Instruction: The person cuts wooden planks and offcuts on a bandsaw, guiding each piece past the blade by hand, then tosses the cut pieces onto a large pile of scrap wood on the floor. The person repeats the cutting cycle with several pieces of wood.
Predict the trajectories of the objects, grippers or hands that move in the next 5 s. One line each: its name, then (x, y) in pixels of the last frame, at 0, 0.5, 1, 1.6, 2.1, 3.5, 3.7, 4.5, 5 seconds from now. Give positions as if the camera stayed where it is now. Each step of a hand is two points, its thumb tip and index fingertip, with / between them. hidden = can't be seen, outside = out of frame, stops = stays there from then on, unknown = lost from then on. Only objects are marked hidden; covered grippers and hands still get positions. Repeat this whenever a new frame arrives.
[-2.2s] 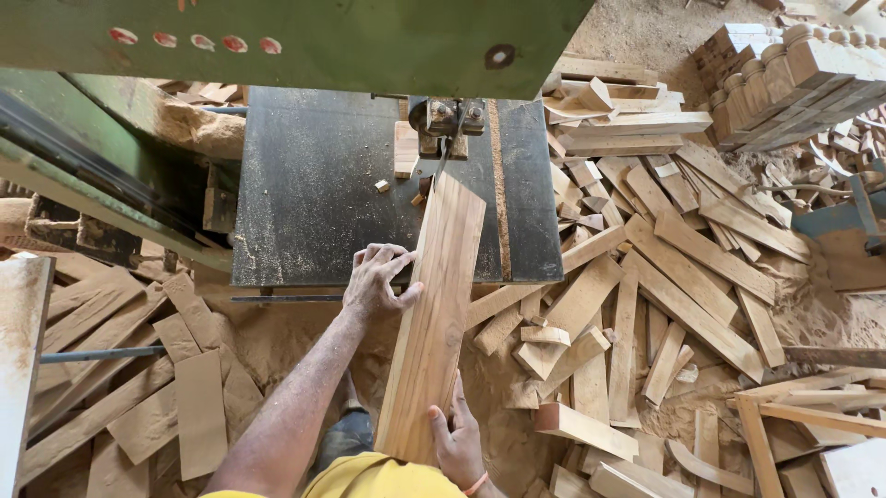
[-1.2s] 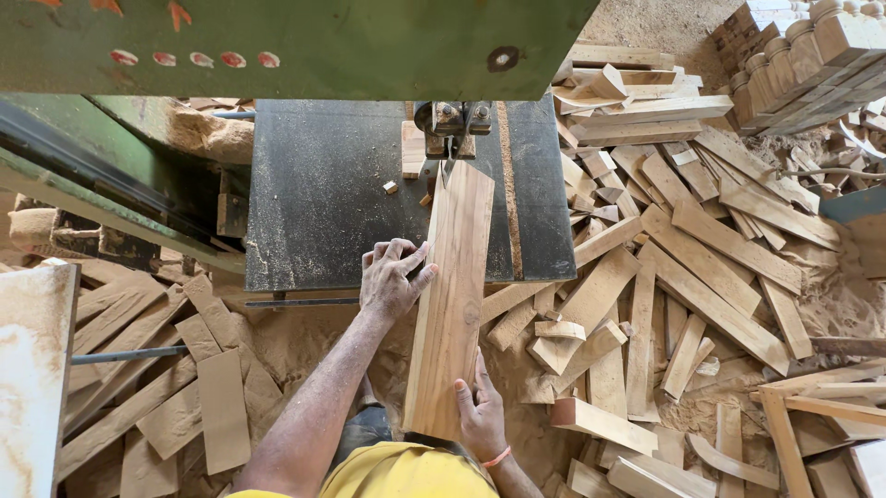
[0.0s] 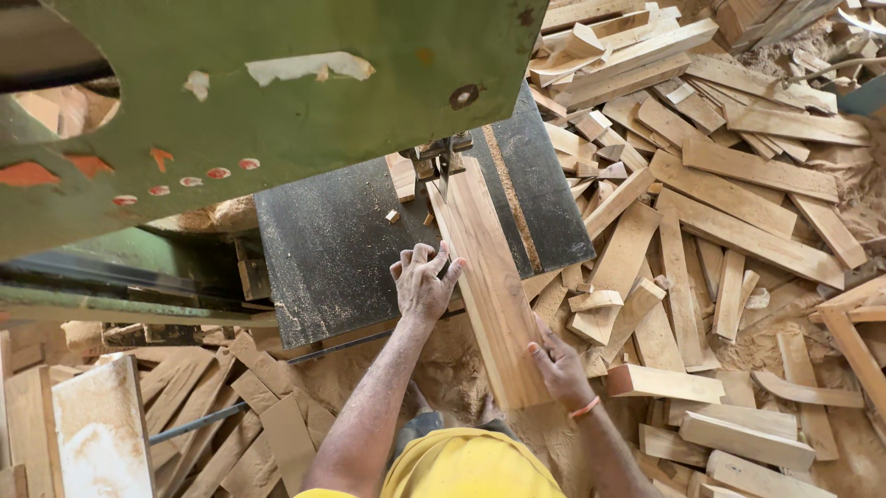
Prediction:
light brown wooden plank: (489, 284) (485, 272) (492, 260) (494, 260) (500, 253) (500, 249) (505, 252) (499, 237) (503, 242)
left hand: (464, 263)/(443, 247) (465, 263)/(443, 243) (470, 261)/(444, 236) (478, 268)/(448, 240) (482, 259)/(451, 234) (488, 263)/(457, 240) (494, 267)/(463, 244) (489, 247)/(455, 226) (492, 256)/(461, 236)
right hand: (531, 346)/(536, 317) (483, 375)/(538, 321) (507, 363)/(538, 308) (519, 363)/(544, 309) (529, 350)/(549, 295) (537, 353)/(551, 299) (539, 358)/(556, 303) (543, 328)/(554, 275) (543, 342)/(557, 288)

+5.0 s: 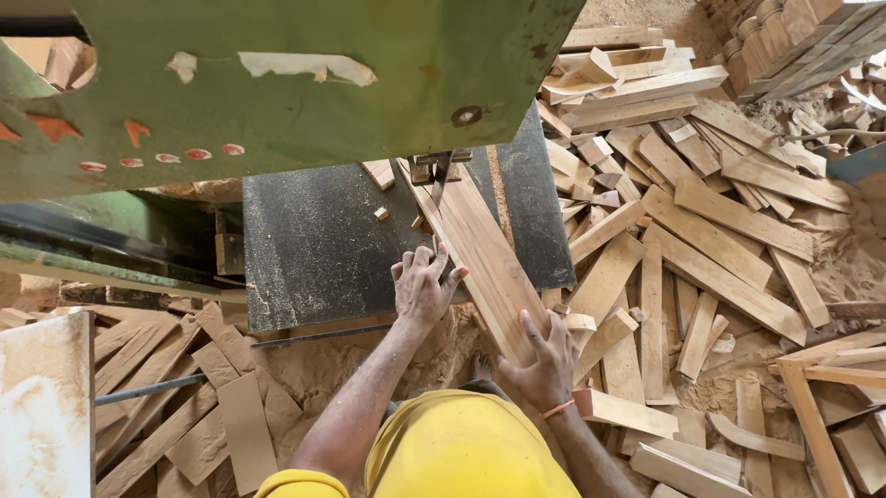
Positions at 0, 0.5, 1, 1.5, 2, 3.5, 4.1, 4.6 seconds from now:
light brown wooden plank: (480, 257) (482, 246) (481, 265) (478, 241) (477, 234) (493, 241) (482, 216) (473, 208)
left hand: (468, 271)/(441, 246) (467, 255)/(439, 231) (469, 281)/(445, 259) (468, 257)/(444, 237) (466, 255)/(441, 237) (491, 267)/(468, 251) (491, 247)/(464, 232) (488, 242)/(460, 227)
right hand: (505, 361)/(526, 311) (510, 340)/(526, 289) (505, 371)/(525, 323) (512, 339)/(526, 289) (510, 338)/(524, 291) (533, 335)/(542, 291) (537, 305)/(543, 261) (534, 298)/(538, 252)

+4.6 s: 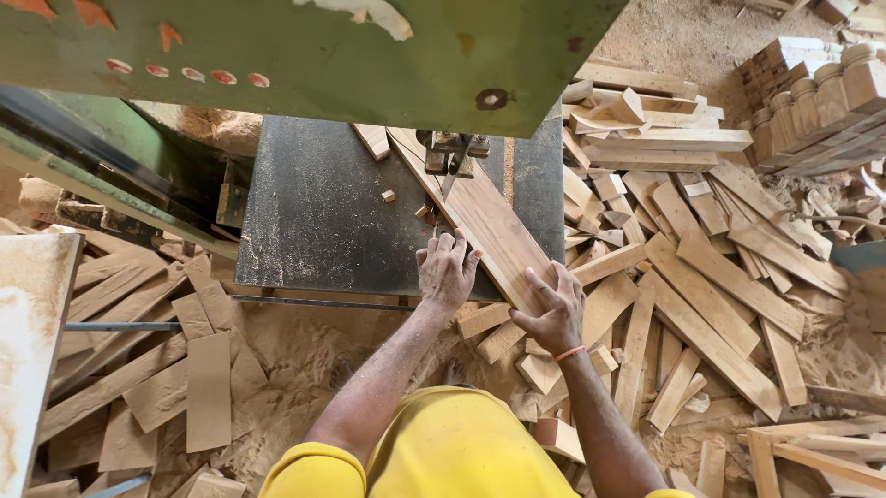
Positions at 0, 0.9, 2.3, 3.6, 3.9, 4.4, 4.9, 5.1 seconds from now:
light brown wooden plank: (475, 214) (481, 219) (456, 259) (454, 255) (451, 252) (453, 247) (455, 239) (456, 236)
left hand: (482, 250)/(458, 231) (482, 259)/(459, 239) (423, 285)/(417, 258) (424, 274)/(417, 247) (425, 271)/(417, 245) (428, 267)/(417, 241) (431, 261)/(420, 235) (432, 258)/(421, 233)
right hand: (516, 315)/(529, 271) (499, 322)/(520, 285) (440, 353)/(467, 323) (439, 338)/(465, 308) (443, 333)/(468, 305) (447, 325)/(470, 298) (457, 315)/(478, 290) (461, 311)/(481, 285)

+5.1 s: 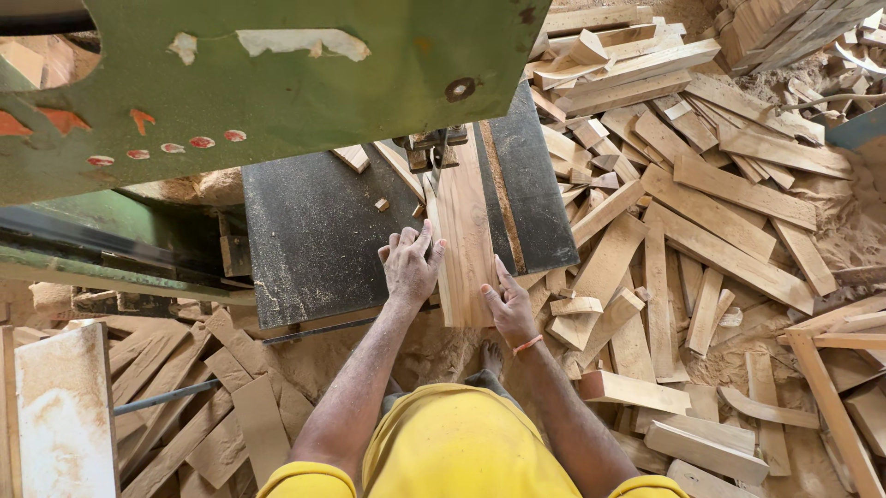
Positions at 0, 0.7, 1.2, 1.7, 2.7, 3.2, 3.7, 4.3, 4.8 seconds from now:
left hand: (443, 243)/(425, 223) (453, 284)/(435, 258) (455, 277)/(436, 253) (458, 276)/(437, 251) (453, 278)/(441, 255) (457, 274)/(445, 247) (458, 273)/(443, 250) (460, 274)/(444, 248) (461, 268)/(445, 240)
right hand: (484, 286)/(496, 256) (490, 286)/(501, 261) (451, 320)/(496, 272) (453, 307)/(489, 264) (458, 317)/(491, 268) (470, 309)/(494, 259) (467, 311)/(491, 262) (471, 309)/(493, 260) (475, 300)/(492, 251)

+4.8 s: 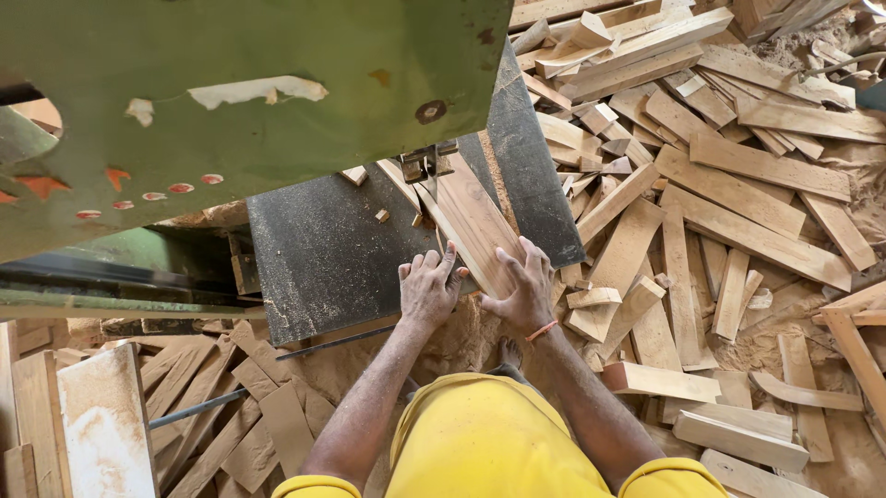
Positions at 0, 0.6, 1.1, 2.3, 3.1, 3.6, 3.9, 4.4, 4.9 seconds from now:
left hand: (467, 270)/(450, 243) (465, 277)/(452, 258) (467, 271)/(449, 244) (468, 267)/(452, 241) (470, 271)/(452, 244) (471, 256)/(453, 232) (471, 262)/(454, 237) (473, 261)/(455, 237) (471, 253)/(456, 228)
right hand: (484, 301)/(498, 251) (477, 315)/(498, 267) (482, 301)/(497, 254) (488, 292)/(497, 242) (486, 294)/(495, 249) (492, 280)/(497, 234) (493, 282)/(497, 240) (495, 280)/(497, 238) (498, 269)/(497, 229)

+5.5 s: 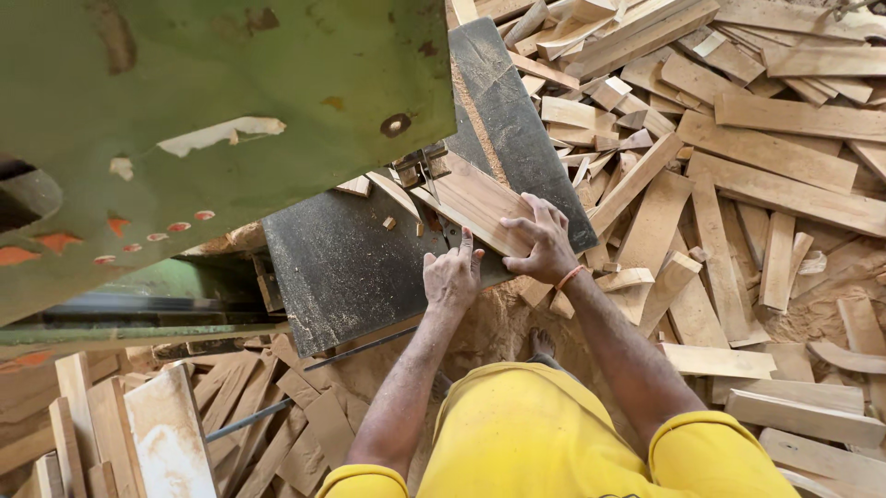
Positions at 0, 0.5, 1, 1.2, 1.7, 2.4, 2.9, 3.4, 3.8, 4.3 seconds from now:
light brown wooden plank: (473, 198) (472, 195) (478, 218) (481, 217) (482, 221) (479, 206) (473, 197) stops
left hand: (481, 250)/(463, 226) (480, 247)/(463, 223) (478, 265)/(470, 253) (478, 264)/(469, 254) (479, 263)/(475, 260) (487, 260)/(471, 234) (486, 249)/(467, 223) stops
right hand: (509, 263)/(505, 225) (510, 256)/(503, 220) (501, 298)/(508, 262) (501, 298)/(507, 259) (499, 304)/(513, 267) (512, 275)/(513, 239) (511, 261)/(510, 226) (511, 264)/(507, 227) (506, 261)/(503, 225) (505, 257)/(501, 224)

